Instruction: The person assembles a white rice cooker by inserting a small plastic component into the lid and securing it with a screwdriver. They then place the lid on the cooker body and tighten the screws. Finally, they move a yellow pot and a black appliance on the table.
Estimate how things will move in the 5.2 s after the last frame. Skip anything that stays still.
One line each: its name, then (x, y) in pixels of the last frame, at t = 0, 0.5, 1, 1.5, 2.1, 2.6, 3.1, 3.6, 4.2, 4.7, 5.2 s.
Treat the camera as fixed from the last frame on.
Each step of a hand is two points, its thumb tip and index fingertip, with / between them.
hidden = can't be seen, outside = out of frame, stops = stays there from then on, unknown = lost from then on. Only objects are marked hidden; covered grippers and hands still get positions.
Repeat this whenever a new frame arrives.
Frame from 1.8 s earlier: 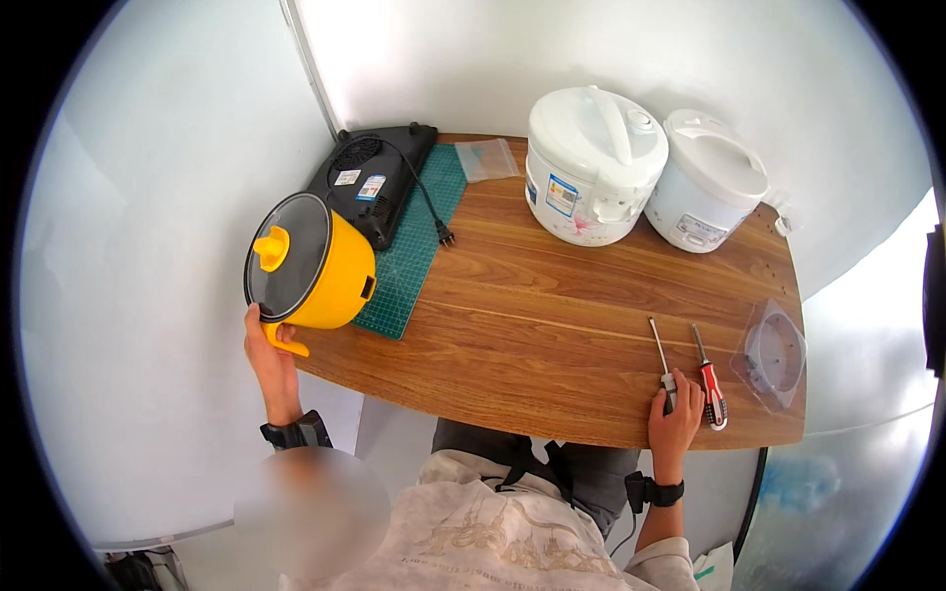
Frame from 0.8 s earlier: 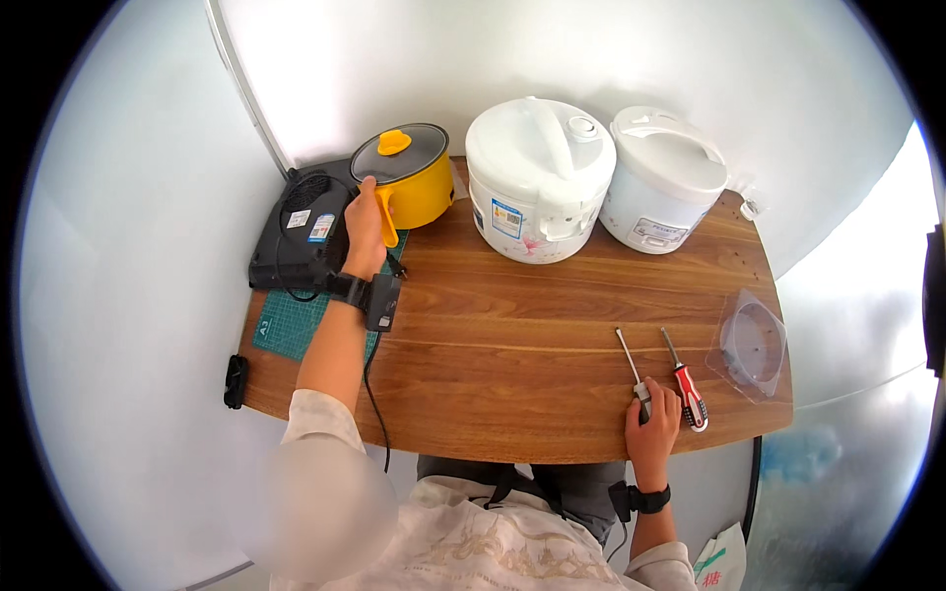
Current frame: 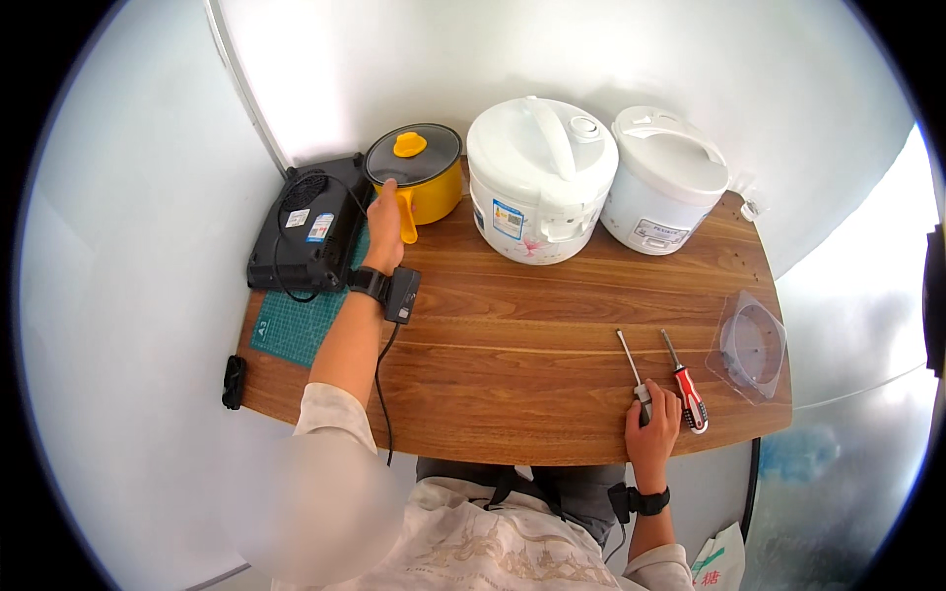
black induction cooker with cord: (307, 226) (307, 226) (307, 226) (307, 226) (303, 232) (306, 235) (312, 265) (329, 300) (343, 312) (350, 307) (353, 307)
left hand: (392, 181)/(408, 192) (396, 208)/(398, 212) (316, 284)/(325, 288) (298, 287)/(298, 291) (293, 284)/(305, 289) (308, 301)/(315, 302) (326, 339)/(330, 347) (385, 382)/(381, 385) (400, 408)/(398, 392) (277, 357)/(279, 359) (290, 339)/(285, 345)
right hand: (640, 403)/(650, 382) (641, 404)/(649, 382) (642, 403)/(650, 382) (641, 402)/(651, 380) (642, 400)/(650, 380) (643, 400)/(651, 379) (644, 401)/(651, 380) (644, 399)/(652, 380) (644, 398)/(652, 379) (644, 398)/(654, 373) (621, 389)/(633, 358)

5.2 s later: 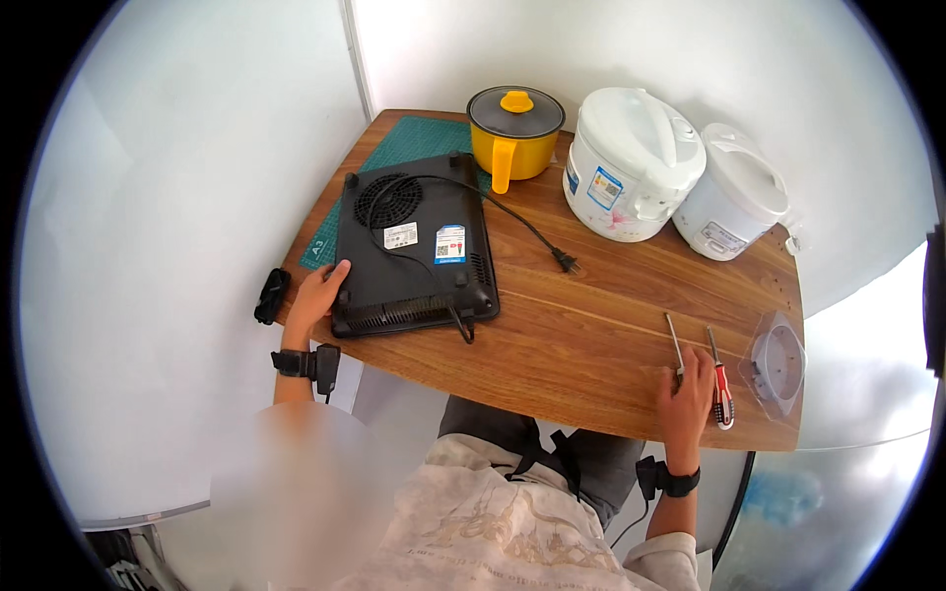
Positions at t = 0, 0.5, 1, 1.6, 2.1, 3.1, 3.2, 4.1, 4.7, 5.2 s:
black induction cooker with cord: (415, 244) (414, 242) (442, 269) (493, 306) (485, 302) (538, 321) (539, 321) (554, 326) (554, 326) (563, 326)
left hand: (345, 262)/(331, 270) (349, 262)/(333, 265) (382, 305)/(362, 315) (421, 341)/(410, 342) (390, 251)/(379, 239) (428, 328)/(409, 326) (432, 333)/(412, 329) (447, 341)/(434, 317) (445, 337)/(434, 313) (447, 374)/(446, 356)
right hand: (664, 371)/(682, 343) (499, 326)/(503, 279) (544, 333)/(545, 294) (639, 352)/(645, 328) (594, 406)/(612, 372) (616, 373)/(643, 339) (622, 370)/(646, 338) (644, 364)/(656, 341) (646, 389)/(656, 366) (640, 403)/(646, 383)

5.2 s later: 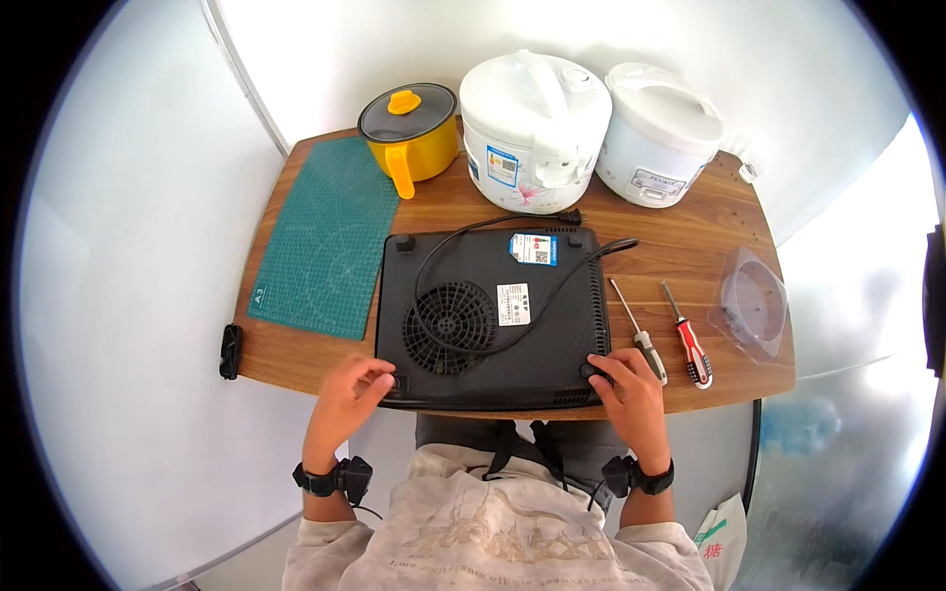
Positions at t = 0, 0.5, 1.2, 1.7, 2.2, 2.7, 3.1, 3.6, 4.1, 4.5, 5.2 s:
left hand: (390, 384)/(389, 367) (396, 396)/(397, 374) stops
right hand: (593, 380)/(595, 358) (593, 378)/(595, 358) (595, 379)/(595, 359) (595, 378)/(595, 358) (595, 378)/(595, 359) (596, 378)/(596, 359) (597, 377)/(595, 359) (597, 379)/(596, 359) (661, 368)/(665, 343) (698, 374)/(716, 354) (665, 377)/(684, 356)

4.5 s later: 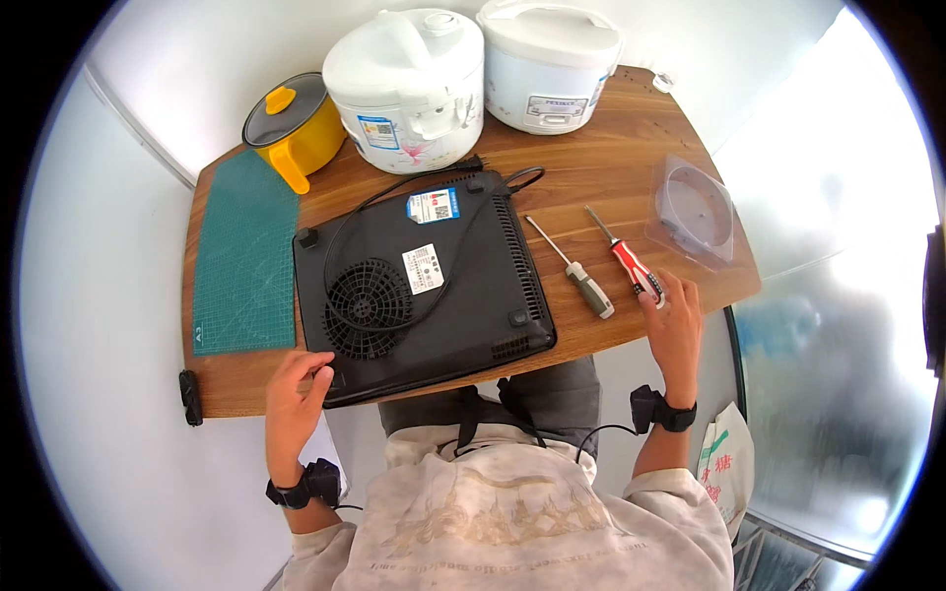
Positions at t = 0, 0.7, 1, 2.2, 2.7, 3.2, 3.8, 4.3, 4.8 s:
grey-handled screwdriver: (575, 272) (575, 272) (575, 272) (585, 279) (643, 360) (580, 275) (566, 265) stops
left hand: (328, 370)/(330, 358) (475, 367)/(483, 341) (530, 337)/(534, 308) (540, 346)/(546, 316) (539, 349)/(547, 318) (540, 347)/(551, 333) (538, 346)/(550, 330) (540, 345)/(551, 327) (543, 344)/(547, 306)
right hand: (647, 296)/(663, 271) (611, 307)/(626, 281) (586, 306)/(598, 284) (588, 295)/(605, 280) (646, 370)/(658, 364) (581, 299)/(597, 286) (584, 311)/(599, 289) (651, 299)/(675, 281) (637, 290)/(657, 274)

